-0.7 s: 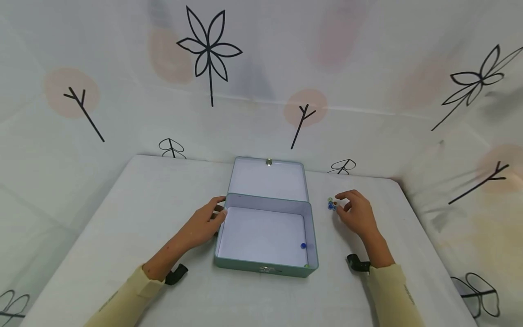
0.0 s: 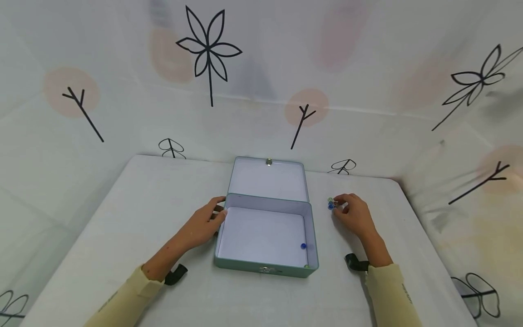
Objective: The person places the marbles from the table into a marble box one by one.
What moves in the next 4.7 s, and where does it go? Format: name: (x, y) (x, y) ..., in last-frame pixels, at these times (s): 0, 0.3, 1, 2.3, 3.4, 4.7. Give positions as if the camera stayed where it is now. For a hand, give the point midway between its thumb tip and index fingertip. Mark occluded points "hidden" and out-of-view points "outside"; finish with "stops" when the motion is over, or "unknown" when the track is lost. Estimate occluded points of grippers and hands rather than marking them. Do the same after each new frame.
light blue glass marble: (334, 207) (334, 207) (335, 206) (329, 205) (293, 229) (293, 229)
right hand: (343, 206) (344, 206) (345, 205) (337, 207) (309, 222) (337, 205)

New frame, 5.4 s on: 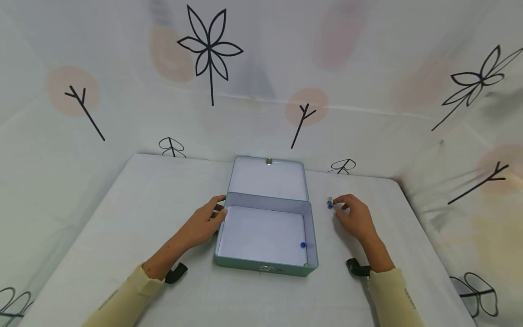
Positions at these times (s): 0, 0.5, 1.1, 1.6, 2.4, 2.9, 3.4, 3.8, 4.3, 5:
reddish-brown glass marble: (335, 203) (336, 206) (335, 210) (332, 207) (315, 208) (305, 215) (281, 241) (281, 241) (281, 241) hidden
right hand: (345, 207) (346, 209) (346, 212) (340, 208) (322, 211) (311, 219) (304, 223) (310, 218) (321, 209) (335, 205)

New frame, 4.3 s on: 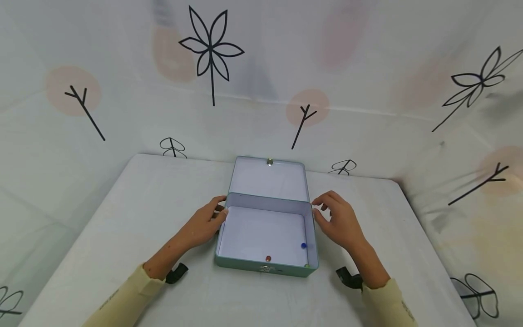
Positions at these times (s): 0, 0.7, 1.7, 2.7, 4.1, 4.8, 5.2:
dark blue glass marble: (330, 207) (330, 207) (331, 209) (326, 212) (306, 214) (292, 226) (282, 254)
right hand: (322, 209) (335, 205) (341, 213) (334, 212) (313, 217) (298, 230) (300, 225)

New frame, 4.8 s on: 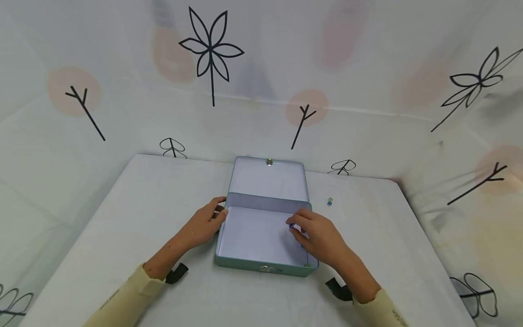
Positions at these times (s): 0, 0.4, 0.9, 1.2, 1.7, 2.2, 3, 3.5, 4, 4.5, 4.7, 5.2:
dark blue glass marble: (292, 225) (281, 253) (281, 253) (281, 253) hidden hidden hidden hidden hidden hidden hidden hidden
blue swirled glass marble: (329, 203) (329, 203) (329, 203) (329, 203) (329, 203) (329, 203) (329, 203) (332, 208) (331, 207) (325, 207) (321, 207) (311, 210)
right hand: (298, 229) (300, 225) (312, 214) (321, 206) (335, 200) (340, 204) (339, 206) (341, 210) (338, 209) (333, 209) (329, 210) (320, 214)

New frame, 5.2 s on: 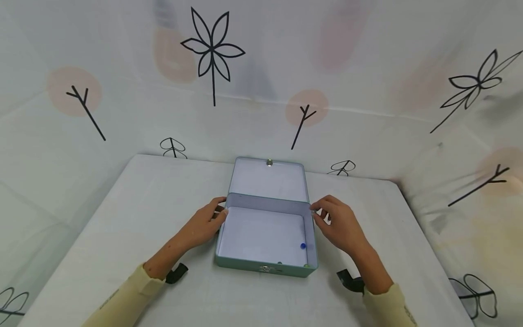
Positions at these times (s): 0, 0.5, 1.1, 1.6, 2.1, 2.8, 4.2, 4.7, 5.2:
blue swirled glass marble: (312, 209) (302, 220) (294, 244) (294, 244) (294, 244) (294, 244) (294, 244) (294, 244) hidden
pale green glass marble: (330, 200) (330, 200) (330, 200) (330, 200) (330, 200) (330, 200) (329, 201) (323, 200) (316, 201)
right hand: (320, 214) (311, 221) (320, 212) (331, 205) (337, 203) (339, 201) (336, 203) (331, 201) (323, 203)

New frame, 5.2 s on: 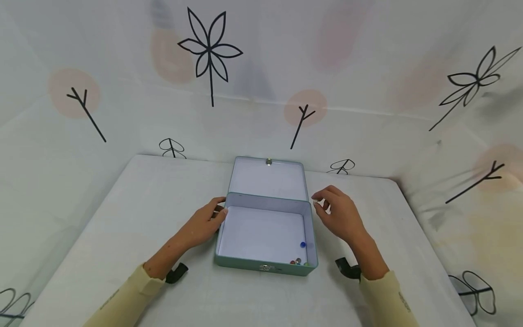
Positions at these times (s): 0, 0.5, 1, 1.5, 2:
pale green glass marble: (315, 201) (305, 206) (295, 213) (278, 242) (278, 242)
right hand: (322, 203) (312, 210) (303, 217) (302, 217) (307, 215)

